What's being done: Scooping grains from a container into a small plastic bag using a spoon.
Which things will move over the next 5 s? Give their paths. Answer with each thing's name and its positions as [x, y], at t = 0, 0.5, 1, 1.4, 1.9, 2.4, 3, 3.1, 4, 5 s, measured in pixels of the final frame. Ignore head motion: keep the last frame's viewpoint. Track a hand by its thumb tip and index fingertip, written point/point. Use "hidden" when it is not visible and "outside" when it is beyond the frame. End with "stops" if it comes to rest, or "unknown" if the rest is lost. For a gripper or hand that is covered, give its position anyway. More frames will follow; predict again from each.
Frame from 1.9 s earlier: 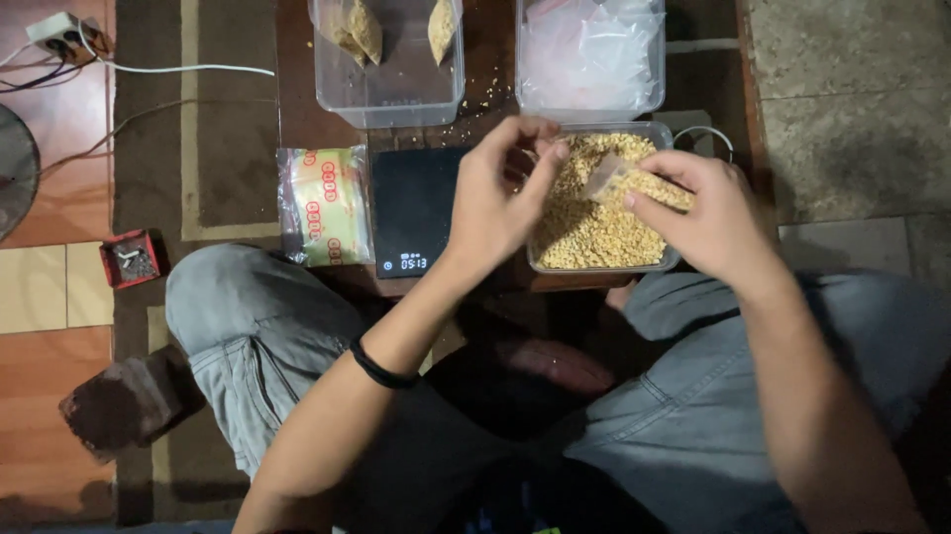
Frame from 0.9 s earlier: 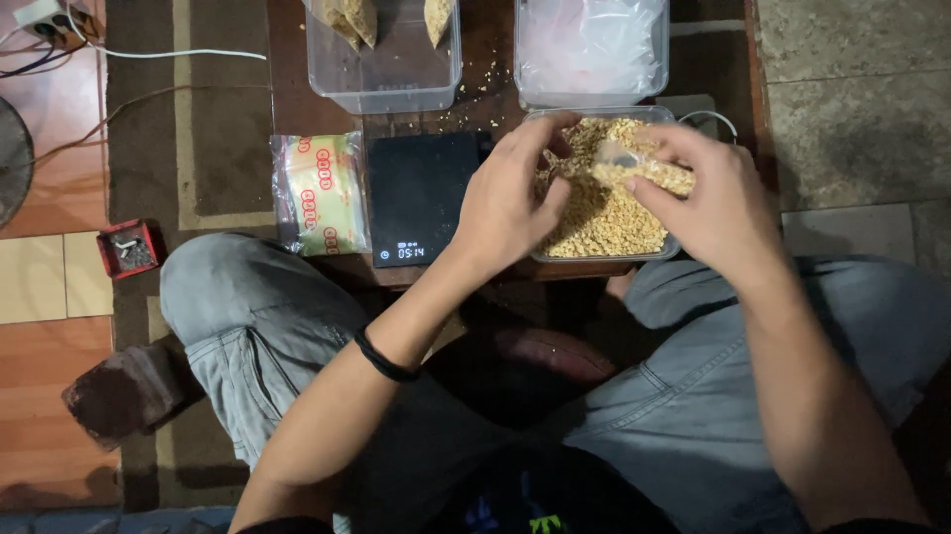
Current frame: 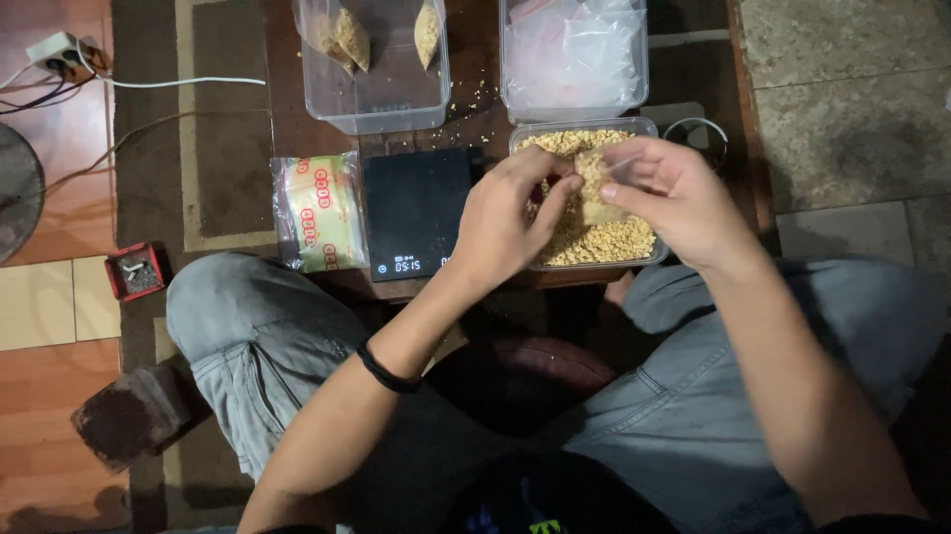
small grain-filled plastic bag: [597, 187] [590, 174] [592, 173] [589, 181] [586, 180] [581, 195] [380, 54] [360, 19] [370, 38] [366, 37]
blue plastic spoon: [617, 176] [620, 179] [630, 178] [624, 183] hidden hidden [646, 175] [646, 175] [624, 170] [612, 174]
left hand: [575, 177]/[571, 177] [565, 168]/[564, 169] [593, 205]/[569, 186] [591, 191]/[575, 178] [587, 199]/[566, 179] [590, 195]/[573, 181] [410, 40]/[397, 47] [368, 14]/[356, 15] [345, 20]/outside [541, 57]/[552, 54]
right hand: [603, 194]/[598, 159] [614, 160]/[603, 142] [626, 152]/[616, 139] [617, 157]/[610, 141] [606, 173]/[620, 168] [595, 178]/[600, 164] [703, 117]/[701, 102] [684, 129]/[681, 116] [631, 161]/[625, 150] [656, 139]/[668, 90]

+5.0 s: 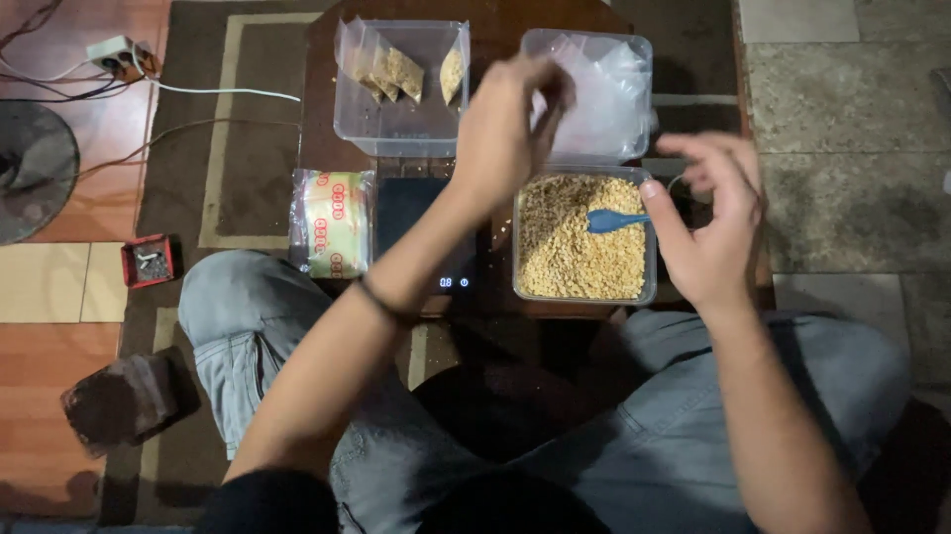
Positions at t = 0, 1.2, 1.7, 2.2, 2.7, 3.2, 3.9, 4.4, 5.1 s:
small clear zip bag: hidden [576, 230] [568, 248] [555, 243] [561, 213] [575, 197] [565, 220] [565, 208] [556, 228]
left hand: [552, 107]/[562, 105] [546, 242]/[539, 236] [528, 240]/[531, 237] [539, 226]/[549, 228] [522, 202]/[515, 203] [527, 219]/[517, 226] [523, 216]/[508, 223] [528, 213]/[517, 210] [543, 240]/[539, 187]
right hand: [651, 190]/[664, 147] [573, 242]/[568, 207] [568, 229]/[546, 201] [553, 258]/[560, 251] [603, 209]/[601, 217] [633, 202]/[617, 198] [617, 221]/[605, 225] [622, 216]/[611, 217] [590, 249]/[589, 240]

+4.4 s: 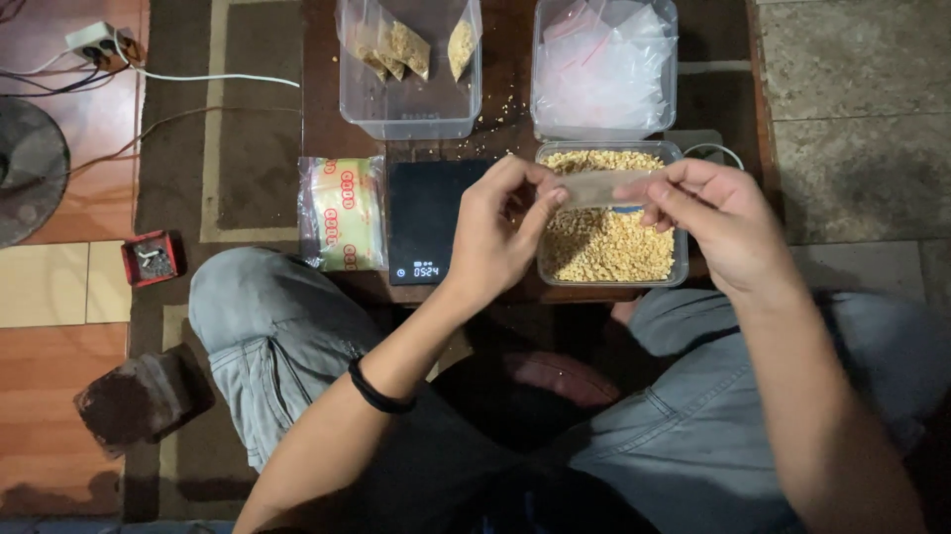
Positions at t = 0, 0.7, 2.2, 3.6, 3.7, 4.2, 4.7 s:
small clear zip bag: [599, 188] [588, 210] [544, 192] [578, 221] [581, 219] [580, 217] [576, 202]
blue plastic spoon: [632, 208] hidden [614, 179] [676, 187] [667, 190] [696, 180] [642, 217]
left hand: [563, 197]/[551, 194] [585, 226]/[577, 168] [579, 208]/[563, 171] [594, 252]/[584, 187] [598, 250]/[586, 188] [593, 244]/[580, 188] [601, 221]/[588, 171]
right hand: [657, 194]/[645, 196] [624, 231]/[625, 221] [633, 182]/[630, 176] [691, 184]/[682, 178] [683, 189]/[675, 183] [722, 174]/[718, 165] [656, 211]/[647, 209]

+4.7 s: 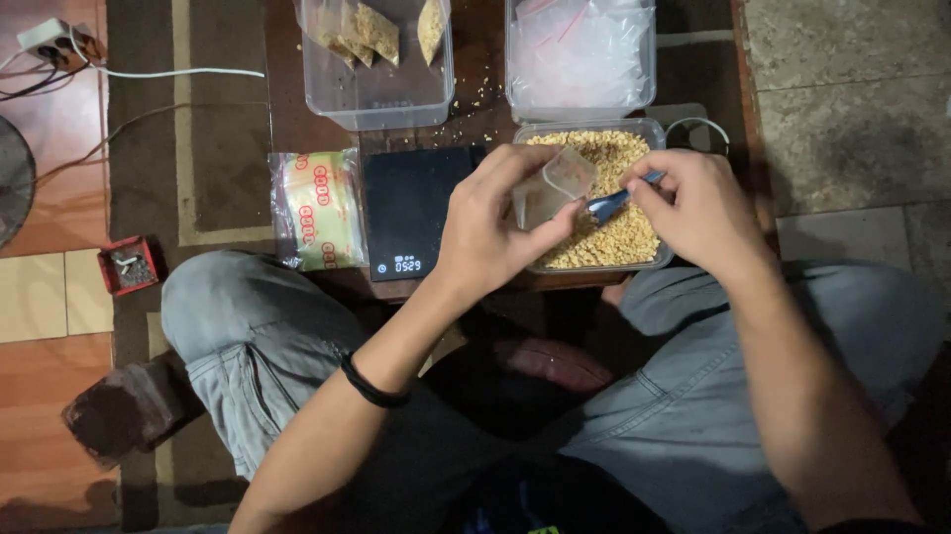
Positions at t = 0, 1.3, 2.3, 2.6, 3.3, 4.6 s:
small clear zip bag: [551, 187] [542, 189] [555, 201] [551, 195] [559, 208] [557, 210]
blue plastic spoon: [624, 196] [610, 203] [663, 152] [629, 205] [653, 161] [657, 164]
left hand: [579, 206]/[562, 152] [565, 208]/[548, 166] [570, 227]/[558, 165] [568, 216]/[552, 165] [575, 234]/[558, 175] [572, 238]/[558, 182]
right hand: [638, 189]/[628, 187] [624, 197]/[617, 195] [695, 141]/[688, 139] [648, 189]/[646, 189] [677, 152]/[668, 148] [682, 156]/[671, 156]

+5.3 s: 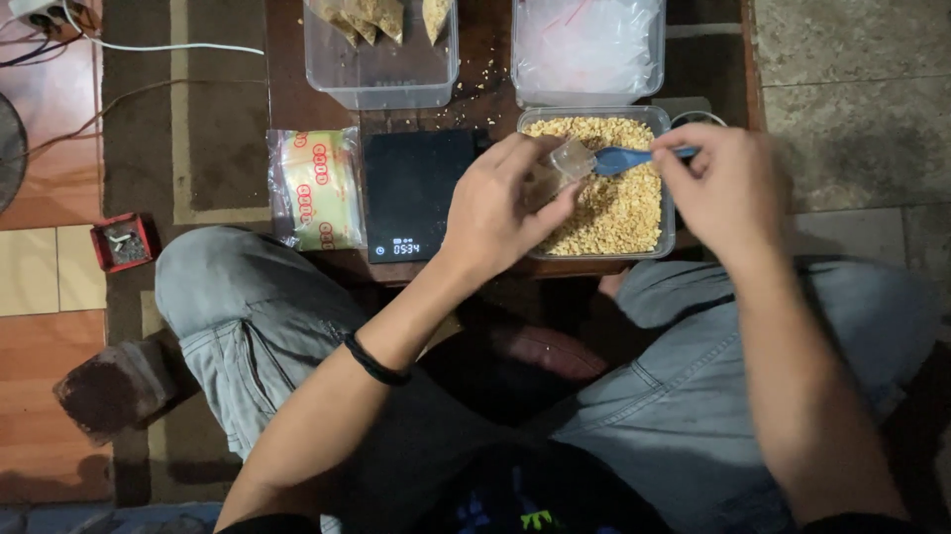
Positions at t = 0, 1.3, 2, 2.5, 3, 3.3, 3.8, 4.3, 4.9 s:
small clear zip bag: [556, 172] [544, 166] [569, 190] [564, 183] [562, 176] [563, 174] [567, 189] [550, 169] [558, 177]
blue plastic spoon: [642, 157] [624, 183] [687, 141] [674, 140] [619, 185] [664, 150] [636, 155] [621, 171] [706, 126]
left hand: [572, 192]/[559, 144] [560, 184]/[548, 139] [586, 218]/[570, 160] [580, 205]/[568, 152] [581, 196]/[563, 165] [573, 201]/[561, 155] [585, 211]/[577, 157] [562, 190]/[553, 140] [575, 209]/[569, 153]
right hand: [669, 157]/[659, 149] [650, 171]/[639, 170] [709, 128]/[701, 129] [706, 128]/[702, 126] [628, 182]/[626, 176] [689, 145]/[681, 133] [675, 144]/[667, 140] [638, 173]/[629, 159] [737, 122]/[721, 113]

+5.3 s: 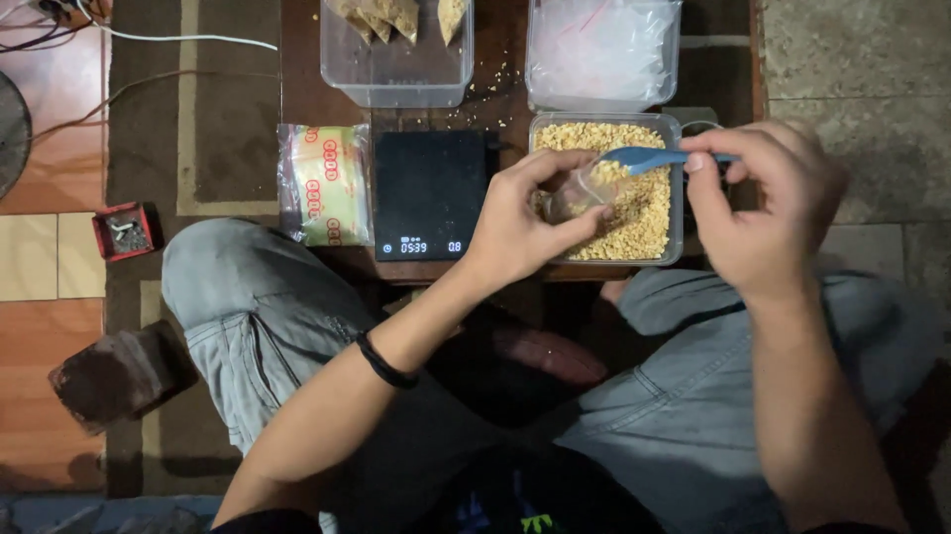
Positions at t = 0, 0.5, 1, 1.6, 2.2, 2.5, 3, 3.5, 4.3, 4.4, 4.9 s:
blue plastic spoon: [663, 157] [647, 187] [661, 173] [658, 161] [631, 202] [654, 187] [710, 151] [669, 158] [637, 196] [645, 190] [693, 155]
left hand: [598, 218]/[591, 163] [593, 208]/[585, 149] [597, 199]/[593, 157] [601, 216]/[599, 161] [601, 196]/[601, 146] [607, 199]/[603, 145] [607, 209]/[607, 159] [605, 220]/[601, 160] [597, 205]/[598, 143] [593, 203]/[589, 137] [608, 201]/[603, 156]
right hand: [698, 153]/[692, 146] [668, 184]/[660, 177] [687, 168]/[676, 161] [694, 162]/[686, 150] [655, 197]/[645, 194] [677, 186]/[666, 171] [745, 140]/[733, 133] [708, 153]/[698, 146] [649, 197]/[639, 186] [660, 188]/[652, 179] [727, 145]/[714, 138]

